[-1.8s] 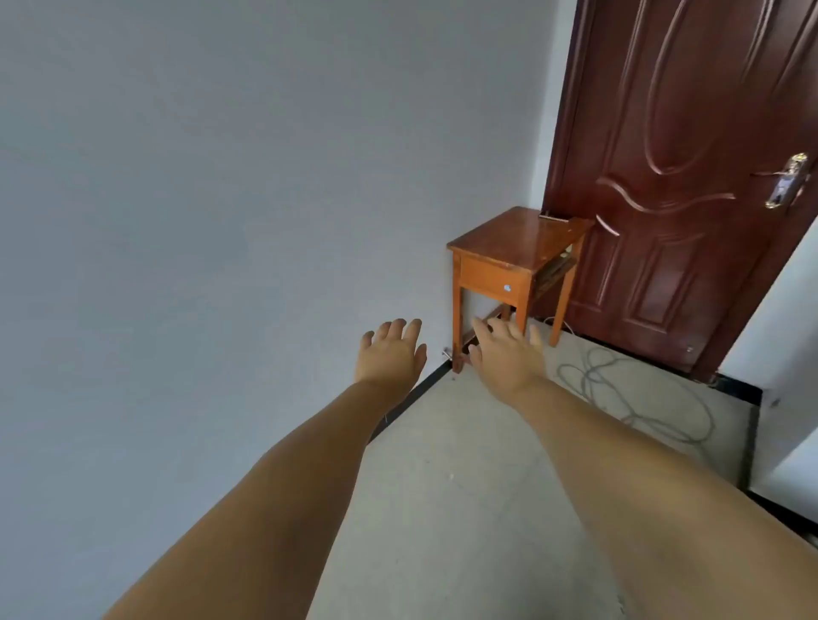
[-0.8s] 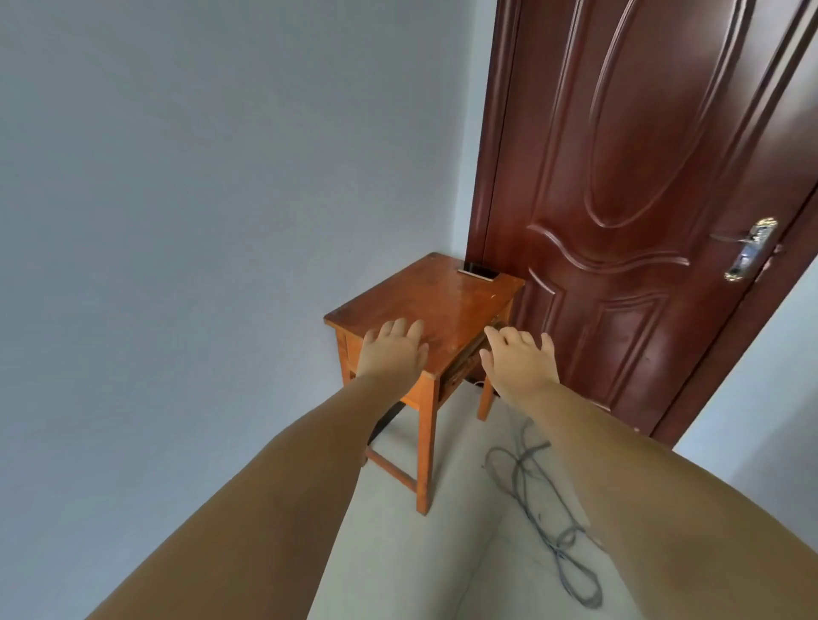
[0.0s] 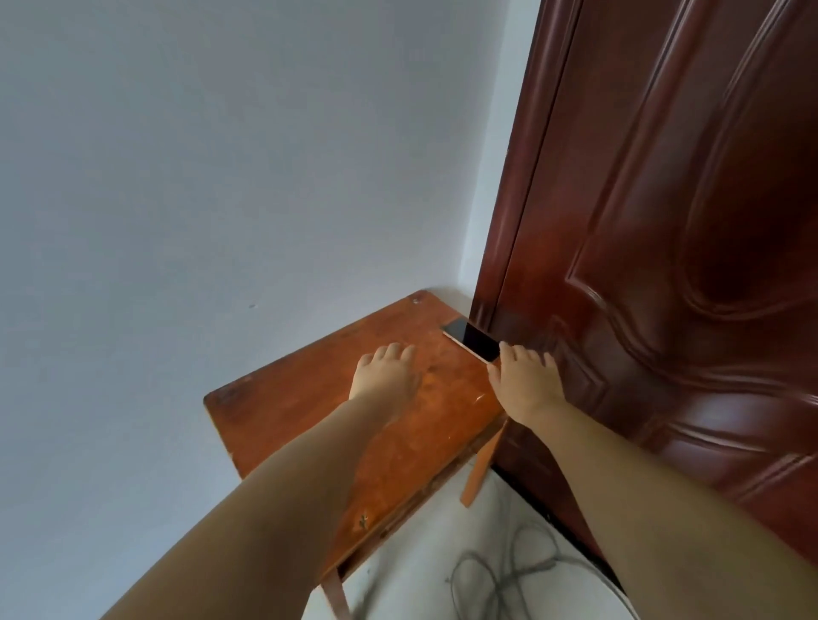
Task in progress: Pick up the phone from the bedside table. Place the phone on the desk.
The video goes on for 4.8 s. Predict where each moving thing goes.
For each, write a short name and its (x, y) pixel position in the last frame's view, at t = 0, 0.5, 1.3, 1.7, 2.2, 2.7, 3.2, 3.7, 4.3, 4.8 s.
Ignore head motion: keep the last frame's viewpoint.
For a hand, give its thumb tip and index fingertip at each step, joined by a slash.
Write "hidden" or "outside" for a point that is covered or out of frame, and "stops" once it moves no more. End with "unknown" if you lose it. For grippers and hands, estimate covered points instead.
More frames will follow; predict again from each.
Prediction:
black smartphone: (472, 340) (472, 340) (468, 336) (464, 310) (379, 307) outside hidden hidden hidden hidden
left hand: (418, 368)/(415, 342) (431, 337)/(423, 327) (431, 339)/(421, 328) (426, 336)/(414, 324) (326, 346)/(312, 339) outside unknown
right hand: (491, 362)/(502, 341) (480, 333)/(492, 324) (459, 347)/(485, 334) (457, 324)/(480, 312) (376, 329)/(389, 298) (12, 568)/(34, 481) unknown

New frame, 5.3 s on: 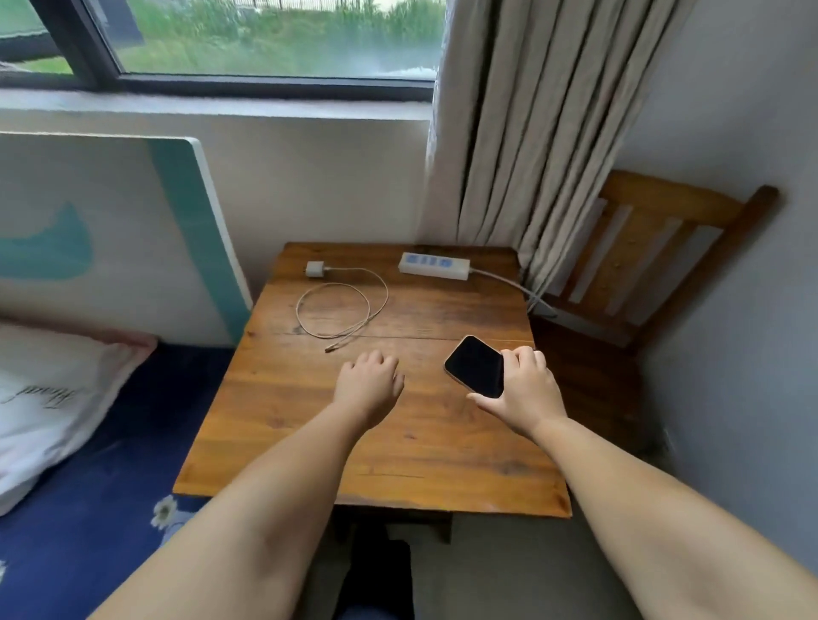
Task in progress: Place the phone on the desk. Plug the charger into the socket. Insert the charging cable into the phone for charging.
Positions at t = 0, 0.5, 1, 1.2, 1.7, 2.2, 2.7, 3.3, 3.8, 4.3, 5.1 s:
black smartphone: (482, 369) (461, 320) (464, 327) (464, 327) (469, 332) stops
white charger plug: (314, 268) (314, 268) (314, 268) (314, 268) (314, 268) (314, 268) (367, 244) (442, 256) (432, 254) stops
white charging cable: (340, 309) (340, 309) (340, 309) (340, 309) (340, 309) (334, 311) (328, 328) (401, 333) (395, 355) (424, 361) (472, 325)
left hand: (401, 370)/(391, 363) (406, 327)/(403, 319) (412, 334)/(411, 320) (411, 334)/(411, 320) (351, 342)/(344, 336) (330, 335)/(329, 341) (312, 291)/(316, 282) (383, 271)/(393, 265) (384, 271)/(391, 273) (373, 278)/(380, 279) (452, 283)/(456, 288)
right hand: (468, 393)/(503, 364) (447, 331)/(480, 325) (451, 340)/(484, 329) (451, 340)/(484, 328) (417, 283)/(420, 281) (314, 277)/(317, 258) (364, 245)/(376, 245) (443, 261)/(444, 251) (432, 258)/(439, 254) (432, 262)/(435, 257) (456, 266)/(451, 270)

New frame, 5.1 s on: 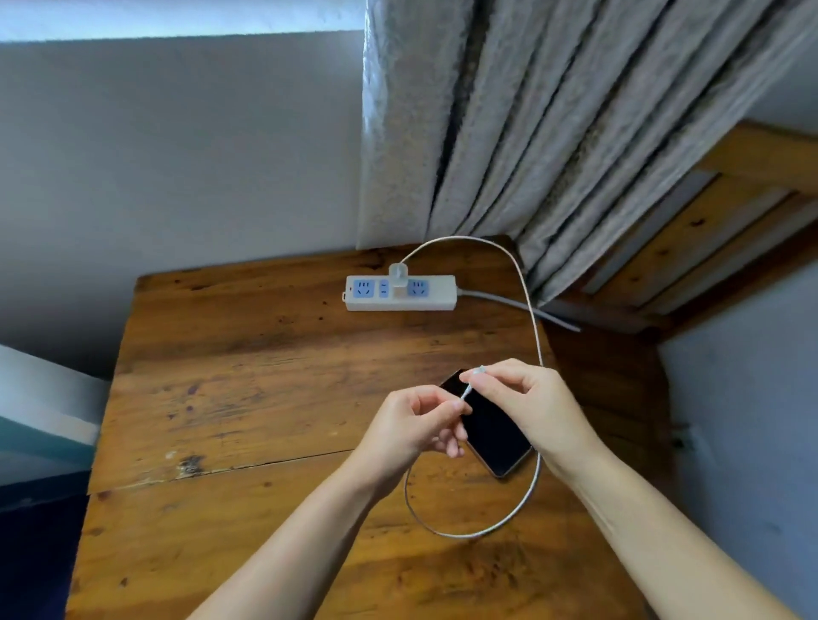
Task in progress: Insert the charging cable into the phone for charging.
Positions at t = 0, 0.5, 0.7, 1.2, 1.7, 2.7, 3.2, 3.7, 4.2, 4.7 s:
black smartphone: (488, 428) (488, 428) (482, 418) (385, 380) (301, 345) (281, 354) (276, 373) (263, 386) (262, 390) (252, 399)
white charging cable: (521, 501) (543, 519) (554, 526) (542, 467) (545, 418) (536, 410) (531, 390) stops
left hand: (463, 400)/(474, 414) (438, 430)/(444, 427) (441, 415)/(457, 416) (346, 342)/(402, 347) (242, 320)/(311, 301) (215, 321)/(300, 310) (212, 334)/(277, 323) (198, 353)/(254, 335) (203, 358)/(237, 346) (207, 374)/(220, 374)
right hand: (468, 374)/(457, 378) (515, 384)/(500, 397) (506, 384)/(491, 397) (435, 348)/(427, 369) (358, 401)/(341, 425) (323, 415)/(302, 408) (327, 399)/(304, 387) (317, 412)/(295, 400) (314, 411)/(297, 401) (298, 404)/(286, 401)

